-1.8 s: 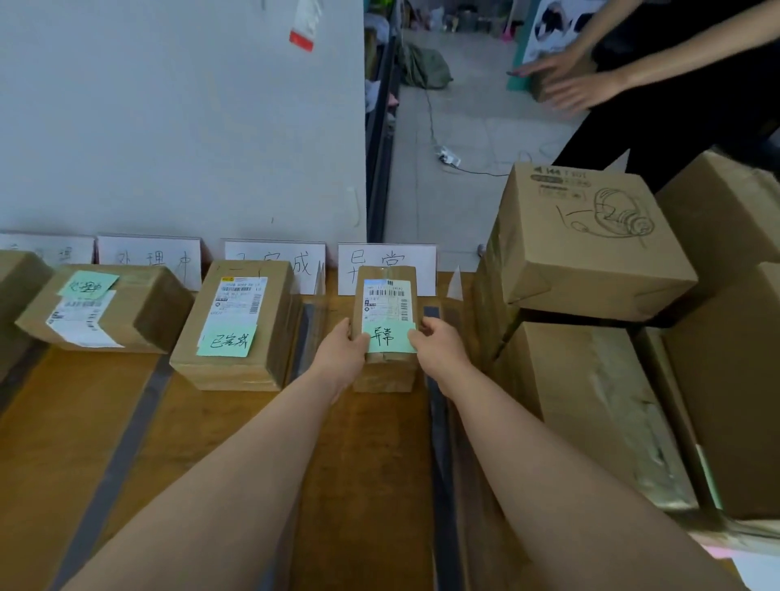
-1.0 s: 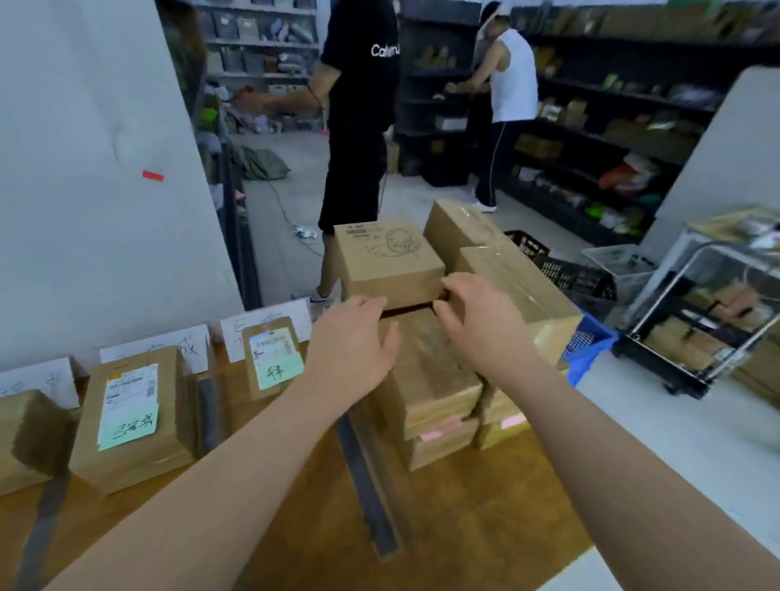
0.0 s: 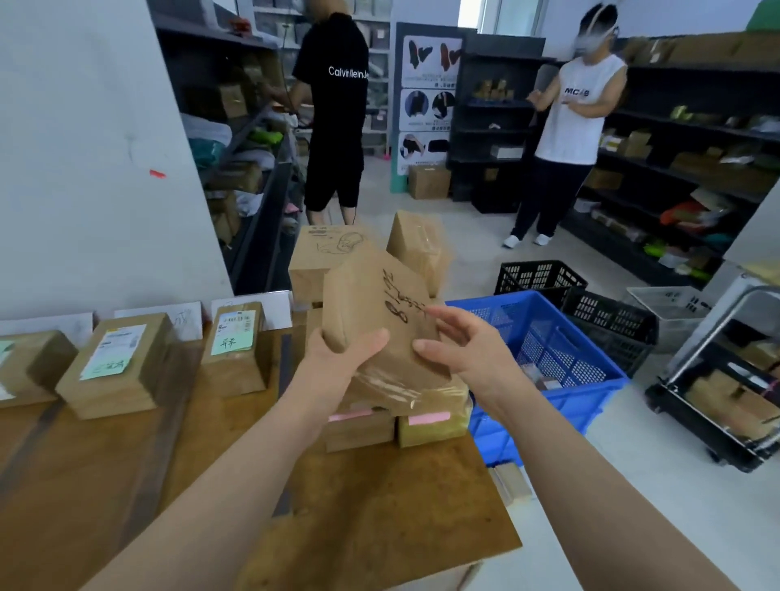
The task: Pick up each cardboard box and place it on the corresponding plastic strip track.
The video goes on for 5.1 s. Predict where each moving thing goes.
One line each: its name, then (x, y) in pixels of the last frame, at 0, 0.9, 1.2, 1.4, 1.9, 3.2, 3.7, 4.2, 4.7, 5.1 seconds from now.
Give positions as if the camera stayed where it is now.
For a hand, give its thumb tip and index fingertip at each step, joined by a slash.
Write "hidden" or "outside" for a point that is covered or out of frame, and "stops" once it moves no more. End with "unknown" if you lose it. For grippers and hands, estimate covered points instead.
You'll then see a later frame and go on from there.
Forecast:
narrow taped cardboard box with green note: (380, 323) (214, 431) (162, 445) (176, 438) (220, 418) stops
wide cardboard box with pink note: (439, 396) (439, 396) (439, 396) (439, 396) (439, 396) (439, 396) (439, 396) (420, 350) (436, 390) (437, 419)
left hand: (389, 330)/(336, 321) (110, 474)/(132, 444) (59, 460)/(106, 471) (102, 441)/(129, 456) (180, 425)/(182, 413) (219, 372)/(224, 348) (369, 372)/(366, 370) (398, 369)/(391, 352) (418, 410)/(395, 386) (462, 450)/(396, 402)
right hand: (414, 346)/(422, 309) (226, 430)/(245, 409) (163, 449)/(191, 416) (173, 441)/(208, 413) (221, 425)/(247, 406) (275, 381)/(294, 355) (444, 373)/(443, 376) (464, 368)/(471, 382) (484, 401)/(474, 407) (490, 438)/(481, 442)

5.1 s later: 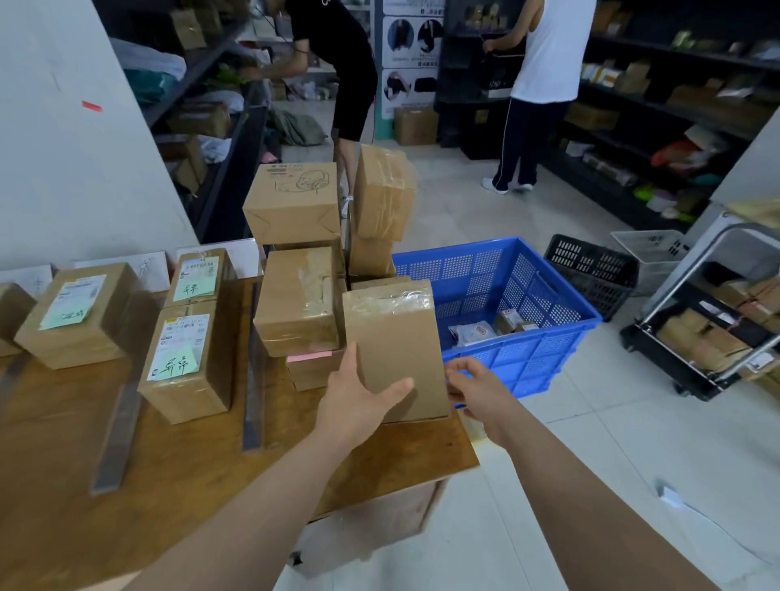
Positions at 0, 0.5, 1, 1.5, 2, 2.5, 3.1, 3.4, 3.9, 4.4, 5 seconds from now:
wide cardboard box with pink note: (395, 351) (404, 359) (419, 359) (396, 322) (194, 320) outside outside outside outside outside outside
left hand: (414, 377)/(354, 336) (439, 383)/(361, 354) (385, 361)/(413, 362) (344, 339)/(337, 316) (113, 334)/(152, 312) outside outside outside outside outside outside
right hand: (448, 368)/(440, 372) (440, 362)/(441, 349) (463, 359)/(457, 360) (430, 351)/(446, 311) (233, 322)/(283, 277) outside/(2, 315) outside outside outside outside outside

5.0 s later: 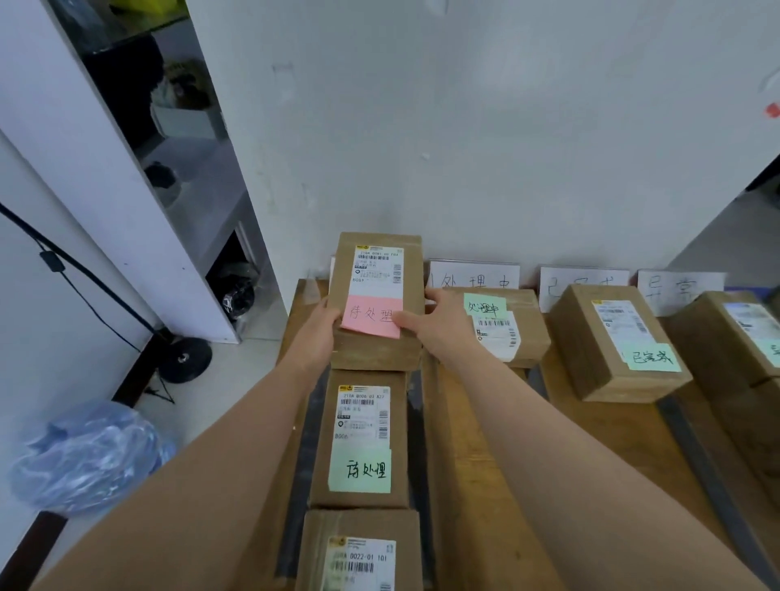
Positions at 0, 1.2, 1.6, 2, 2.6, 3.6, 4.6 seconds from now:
left hand: (342, 303)/(356, 304) outside outside outside outside outside outside
right hand: (391, 313)/(417, 288) outside outside outside outside outside outside

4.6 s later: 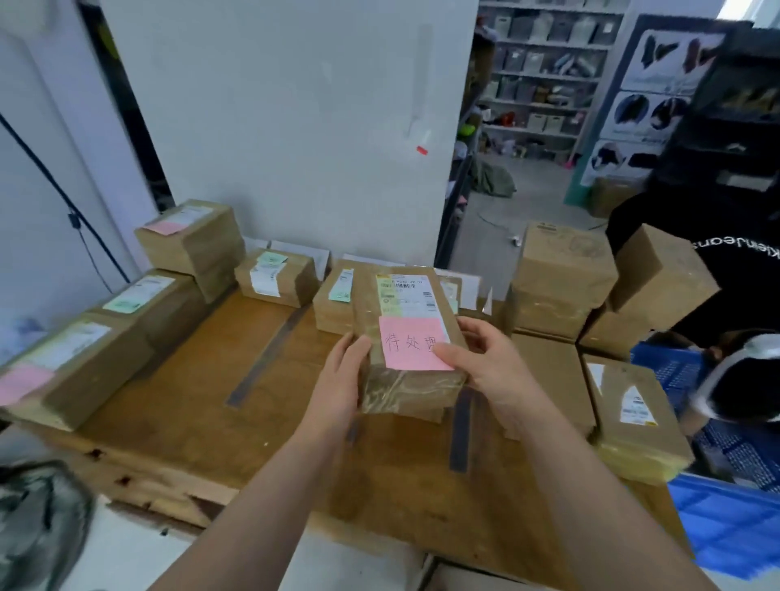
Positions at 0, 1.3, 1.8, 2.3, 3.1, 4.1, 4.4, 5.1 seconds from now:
taped cardboard box with pink note: (406, 339) (121, 283) (121, 276) (134, 277) stops
left hand: (370, 336)/(367, 332) (65, 263)/(84, 275) (69, 252)/(84, 262) (82, 258)/(103, 262) (137, 255)/(157, 246) (444, 378)/(458, 356) (513, 373)/(521, 350) (531, 395)/(519, 382)
right hand: (431, 347)/(447, 318) (111, 268)/(147, 261) (102, 267)/(146, 264) (108, 283)/(150, 272) (177, 281)/(201, 272) (505, 437)/(525, 423) (571, 421)/(588, 412) (590, 419)/(589, 420)

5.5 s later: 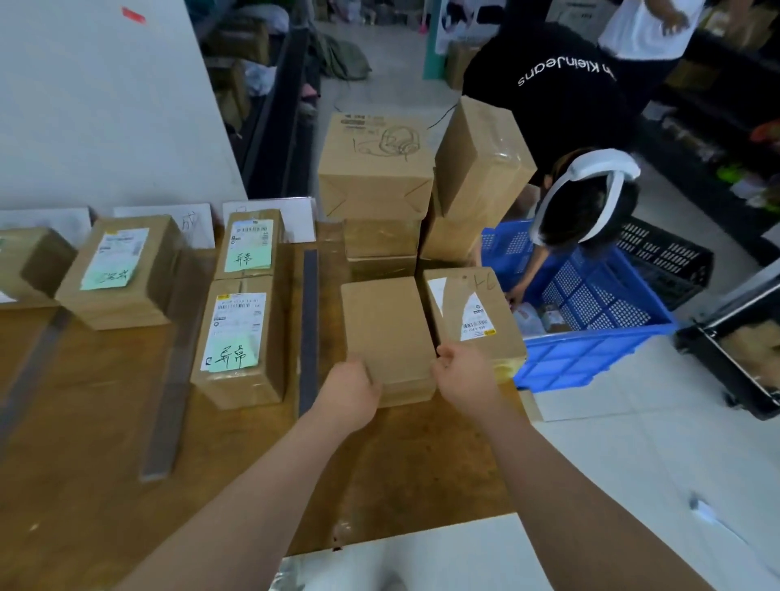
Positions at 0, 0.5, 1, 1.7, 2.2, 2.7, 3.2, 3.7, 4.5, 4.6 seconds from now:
wide cardboard box with green note: (388, 339) (399, 394) (398, 444) (407, 490) (427, 496) (421, 453) (231, 419) outside (89, 378) (96, 376)
left hand: (374, 371)/(362, 368) (380, 428)/(364, 426) (376, 499)/(350, 482) (403, 576)/(361, 491) (404, 556)/(364, 506) (401, 567)/(360, 488) outside/(136, 496) outside outside outside/(3, 371)
right hand: (441, 361)/(440, 370) (452, 406)/(460, 437) (453, 480)/(442, 490) (453, 538)/(448, 537) (456, 548)/(478, 522) (483, 521)/(493, 494) (249, 478)/(285, 443) outside (51, 379)/(71, 369) (60, 374)/(77, 366)

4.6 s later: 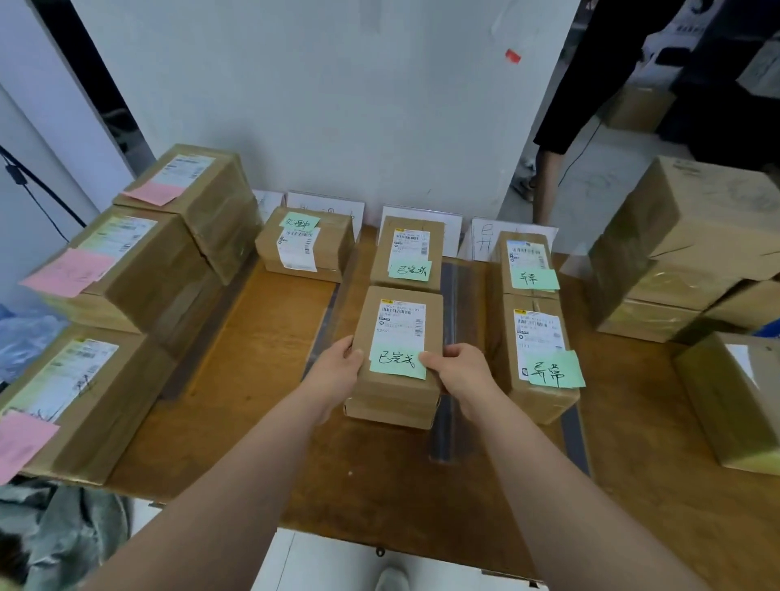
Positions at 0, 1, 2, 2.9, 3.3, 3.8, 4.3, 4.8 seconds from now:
yellow-taped cardboard box with green note: (737, 397) (737, 397) (737, 397) (744, 403) (732, 424) (760, 475) (720, 483) (686, 489)
left hand: (359, 348)/(362, 336) (378, 330)/(384, 312) outside outside/(746, 394) outside/(728, 390) outside/(768, 471) outside/(751, 502) (768, 524)/(678, 496)
right hand: (416, 352)/(433, 349) (438, 338)/(462, 317) outside outside outside outside outside outside

